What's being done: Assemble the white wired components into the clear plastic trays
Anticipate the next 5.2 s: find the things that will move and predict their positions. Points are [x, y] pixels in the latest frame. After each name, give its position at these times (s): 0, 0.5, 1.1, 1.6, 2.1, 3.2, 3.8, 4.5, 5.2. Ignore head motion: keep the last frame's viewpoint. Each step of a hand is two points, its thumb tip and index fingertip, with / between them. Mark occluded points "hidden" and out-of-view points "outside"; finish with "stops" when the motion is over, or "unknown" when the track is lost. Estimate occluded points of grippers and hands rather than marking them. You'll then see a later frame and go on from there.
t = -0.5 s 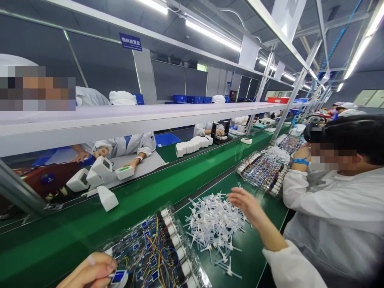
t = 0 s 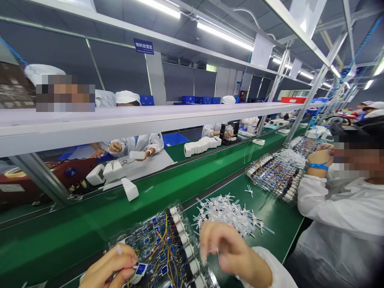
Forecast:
white wired pump component with tubing: hidden [136, 278] [124, 272] [142, 241] [149, 231] [114, 239] [105, 248] stops
right hand: [221, 271]/[212, 263] [183, 277]/[167, 231] [140, 245]/[123, 265] [145, 246]/[137, 247] [147, 240]/[142, 229] [120, 247]/[118, 231] [124, 236]/[122, 235] outside [93, 260]/[94, 266]

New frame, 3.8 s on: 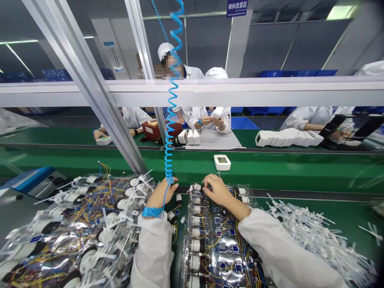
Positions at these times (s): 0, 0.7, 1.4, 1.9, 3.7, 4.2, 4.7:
white wired pump component: [172, 216] [172, 216] [181, 215] hidden hidden hidden [174, 206]
left hand: [180, 186]/[182, 183] [126, 189]/[123, 186] [178, 203]/[180, 203] [180, 206]/[183, 199] [190, 193]/[193, 193] [181, 187]/[182, 189] [177, 180]/[178, 182]
right hand: [205, 188]/[205, 187] [161, 224]/[163, 221] [189, 191]/[189, 195] [181, 200]/[182, 202] unknown

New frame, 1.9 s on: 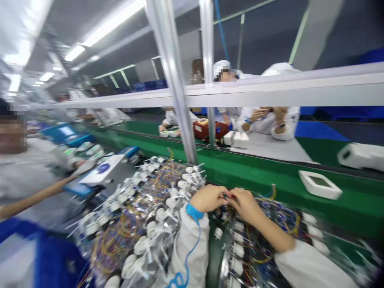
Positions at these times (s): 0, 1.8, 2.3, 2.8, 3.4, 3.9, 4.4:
left hand: [227, 202]/[230, 197] [239, 193]/[243, 195] [229, 185]/[229, 187] [225, 177]/[225, 180] [214, 169]/[214, 171] [222, 178]/[221, 184] [221, 173]/[221, 178]

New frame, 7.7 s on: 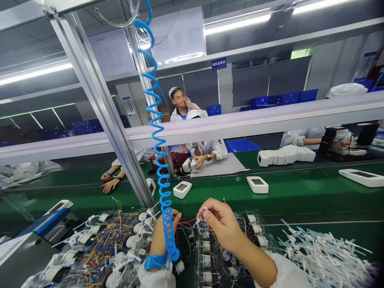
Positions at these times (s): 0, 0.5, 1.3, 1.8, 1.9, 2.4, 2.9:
white wired pump component: [203, 240] [215, 249] [220, 230] [230, 237] [232, 236] [236, 239] [216, 226]
left hand: [179, 213]/[179, 218] [218, 235]/[216, 226] [219, 228]/[222, 223] [240, 246]/[240, 234] [239, 243]/[239, 233] [240, 245]/[240, 239] [222, 230]/[223, 223]
right hand: [204, 210]/[200, 216] [213, 192]/[210, 195] [286, 233]/[280, 239] [237, 227]/[222, 235] [238, 230]/[233, 245] [234, 233]/[238, 253] [326, 232]/[324, 245]

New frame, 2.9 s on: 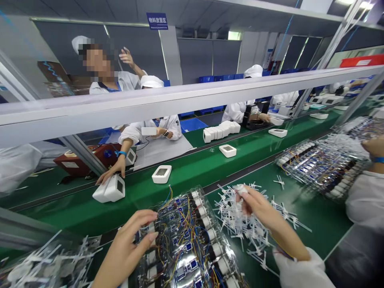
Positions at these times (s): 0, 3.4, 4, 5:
white wired pump component: [147, 230] [180, 222] [174, 227] [173, 225]
white branched tube connector: [241, 192] [175, 219] [168, 227] [167, 226]
left hand: [153, 231]/[157, 221] [162, 223]/[164, 226] [166, 224]/[169, 227] [169, 224]/[170, 227]
right hand: [238, 193]/[237, 202] [165, 245]/[173, 233] [170, 234]/[180, 237] [168, 238]/[176, 236]

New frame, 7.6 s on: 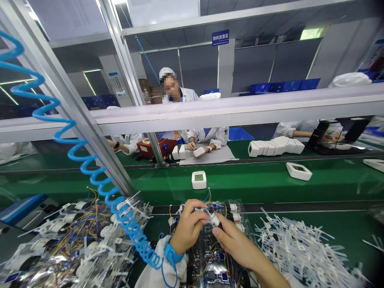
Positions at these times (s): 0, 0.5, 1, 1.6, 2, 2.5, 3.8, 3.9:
white wired pump component: [215, 221] [214, 221] [215, 222] [215, 221] [215, 222] [216, 220] [219, 202] [205, 204]
white branched tube connector: [208, 213] [208, 214] [209, 216] [210, 216] [210, 218] [209, 216] [210, 199] [196, 204]
left hand: [205, 218]/[209, 219] [207, 221]/[210, 222] [209, 221]/[212, 225] [211, 222]/[213, 224] [209, 223]/[211, 226] [212, 224]/[213, 227] [173, 216]/[176, 208] [178, 220]/[182, 209]
right hand: [212, 226]/[206, 220] [211, 226]/[206, 218] [211, 227]/[206, 222] [211, 227]/[210, 229] [211, 229]/[208, 219] [211, 228]/[209, 224] [215, 212]/[214, 203] [204, 216]/[203, 203]

